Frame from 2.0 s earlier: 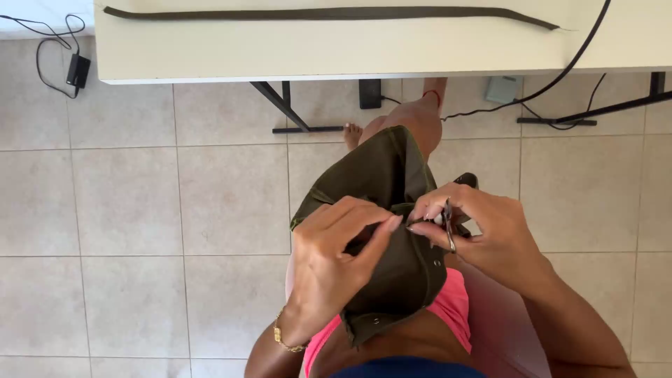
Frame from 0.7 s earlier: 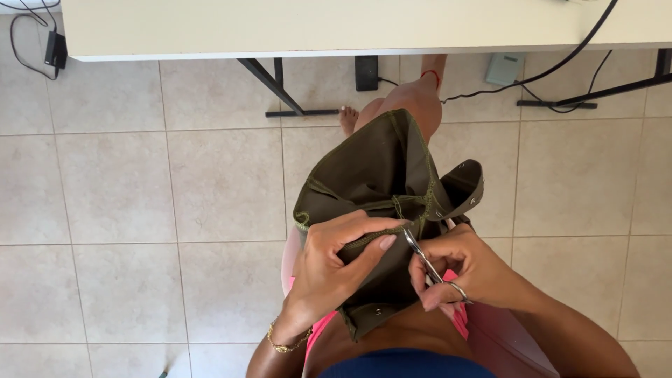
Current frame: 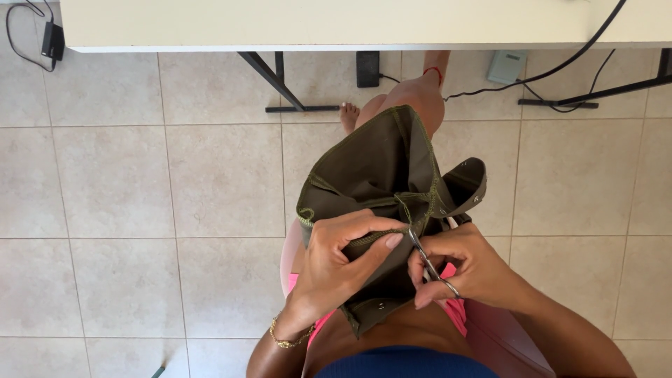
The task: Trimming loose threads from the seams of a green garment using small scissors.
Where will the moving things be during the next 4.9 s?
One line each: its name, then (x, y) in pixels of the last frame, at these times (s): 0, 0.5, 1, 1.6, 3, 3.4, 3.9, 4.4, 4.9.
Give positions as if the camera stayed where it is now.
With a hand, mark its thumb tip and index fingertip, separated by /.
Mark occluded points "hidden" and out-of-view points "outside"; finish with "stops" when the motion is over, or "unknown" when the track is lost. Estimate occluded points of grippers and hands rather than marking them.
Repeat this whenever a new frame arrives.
small metal scissors: (430, 267) (430, 265) (437, 264) (436, 274) (437, 274) (458, 263) (437, 278) stops
left hand: (399, 234)/(407, 229) (400, 236)/(410, 233) (406, 242)/(412, 235) (401, 243)/(407, 231) (407, 244)/(412, 233) (403, 242)/(407, 232) (404, 247)/(410, 235) stops
right hand: (404, 304)/(423, 290) (404, 305)/(422, 287) (405, 296)/(423, 286) (411, 314)/(428, 297) (415, 314)/(430, 299) (435, 301)/(445, 284) (417, 320)/(429, 303) (425, 325)/(434, 306) (422, 318)/(432, 302)

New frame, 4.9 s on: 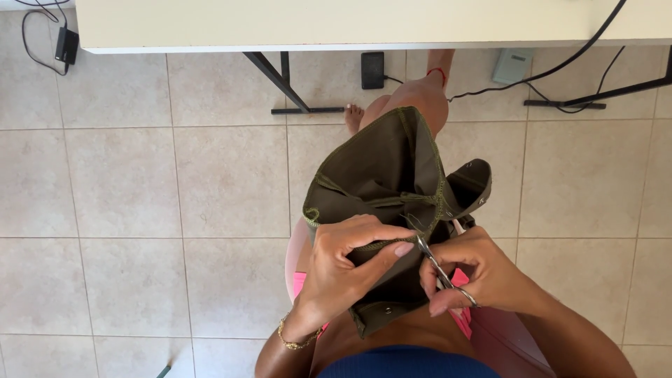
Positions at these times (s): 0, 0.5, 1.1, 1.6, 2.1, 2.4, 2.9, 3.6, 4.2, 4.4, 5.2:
small metal scissors: (441, 273) (440, 279) (442, 278) (443, 275) (440, 285) (441, 282) (445, 279) (441, 285) (443, 281) (455, 281) (441, 286)
right hand: (425, 314)/(434, 299) (424, 323)/(434, 306) (425, 319)/(435, 304) (425, 318)/(434, 301) (423, 330)/(435, 311) (423, 325)/(435, 309) (424, 322)/(437, 306) (420, 329)/(436, 309) (422, 324)/(437, 305) (437, 326)/(444, 303) (420, 328)/(434, 312)

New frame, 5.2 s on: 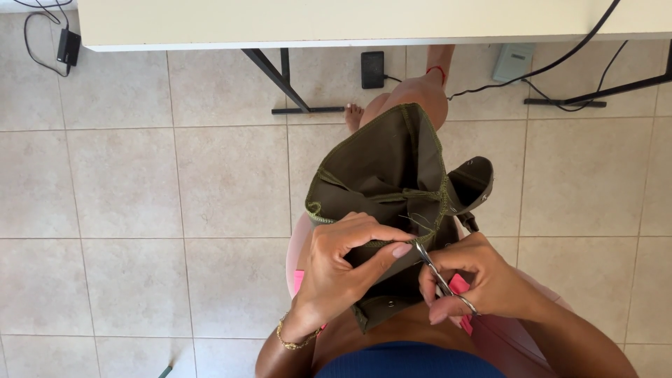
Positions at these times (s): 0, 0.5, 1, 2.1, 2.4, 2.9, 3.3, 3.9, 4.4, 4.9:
small metal scissors: (441, 280) (455, 276) (441, 285) (442, 282) (454, 278) (441, 289) (444, 286) (444, 282) (443, 288) (441, 281)
right hand: (420, 322)/(434, 306) (436, 321)/(443, 301) (424, 331)/(436, 313) (424, 326)/(438, 309) (436, 324)/(443, 303) (422, 337)/(434, 317) (429, 330)/(438, 315) (432, 326)/(437, 310) (426, 333)/(438, 316) (421, 321)/(431, 305)

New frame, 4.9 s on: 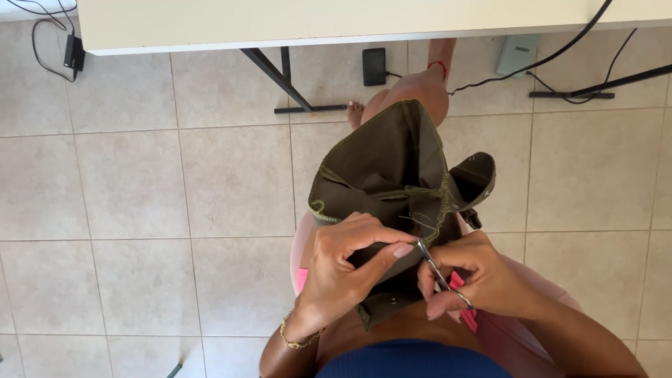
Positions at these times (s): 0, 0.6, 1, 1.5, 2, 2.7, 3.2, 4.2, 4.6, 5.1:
olive green garment: (396, 203) (391, 202) (385, 196) (389, 183) (390, 185) stops
small metal scissors: (440, 276) (426, 273) (456, 218) (410, 258) (418, 252) (426, 251) (422, 252) (423, 260) stops
left hand: (411, 245)/(414, 242) (377, 234)/(385, 229) (372, 234)/(379, 225) (372, 221)/(383, 207) (375, 220)/(389, 209) (378, 224)/(392, 214) (380, 224)/(394, 217) stops
right hand: (420, 316)/(431, 300) (393, 303)/(411, 300) (417, 218)/(427, 200) (385, 300)/(391, 268) (396, 291)/(392, 265) (406, 288)/(398, 267) (400, 287)/(397, 269) (402, 299)/(399, 278) (397, 289)/(397, 274) (398, 294)/(395, 277)

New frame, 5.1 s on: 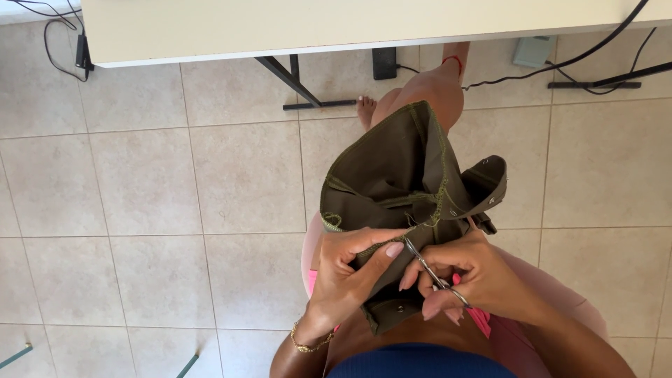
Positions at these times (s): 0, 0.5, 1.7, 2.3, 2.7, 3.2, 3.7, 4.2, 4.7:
small metal scissors: (434, 275) (436, 283) (444, 288) (438, 292) (434, 285) (436, 288) (438, 297) (438, 291) (452, 274)
left hand: (398, 242)/(412, 230) (399, 250)/(403, 242) (396, 257)/(399, 246) (399, 257)/(404, 248) (402, 259)/(405, 253) (401, 259)/(405, 251) stops
right hand: (412, 313)/(409, 293) (418, 327)/(412, 299) (426, 335)/(414, 305) (423, 338)/(411, 308) (417, 324)/(412, 304) (414, 323)/(414, 302) (422, 340)/(409, 314) (420, 335)/(413, 309) (436, 322)/(428, 299)

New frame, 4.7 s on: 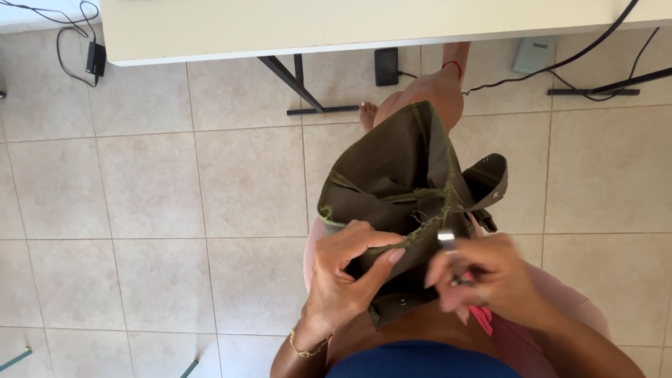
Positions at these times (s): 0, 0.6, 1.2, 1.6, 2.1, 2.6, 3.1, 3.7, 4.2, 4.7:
olive green garment: (404, 208) (411, 209) (413, 213) (416, 216) (412, 212) (433, 199) stops
small metal scissors: (454, 262) (472, 221) (471, 224) (606, 173) (496, 218) (441, 289) (432, 279) stops
left hand: (400, 250)/(404, 242) (394, 210)/(396, 215) (326, 222)/(343, 227) (385, 254)/(385, 204) (388, 279)/(363, 256) (401, 255)/(397, 239) (400, 248)/(402, 242) stops
right hand: (438, 308)/(430, 288) (435, 225)/(455, 205) (429, 237)/(434, 199) (531, 150)/(562, 146) (448, 233)/(453, 216) (428, 354)/(425, 305) (420, 328)/(406, 299) (411, 319)/(415, 303) (418, 321)/(413, 302) (411, 314)/(419, 303)

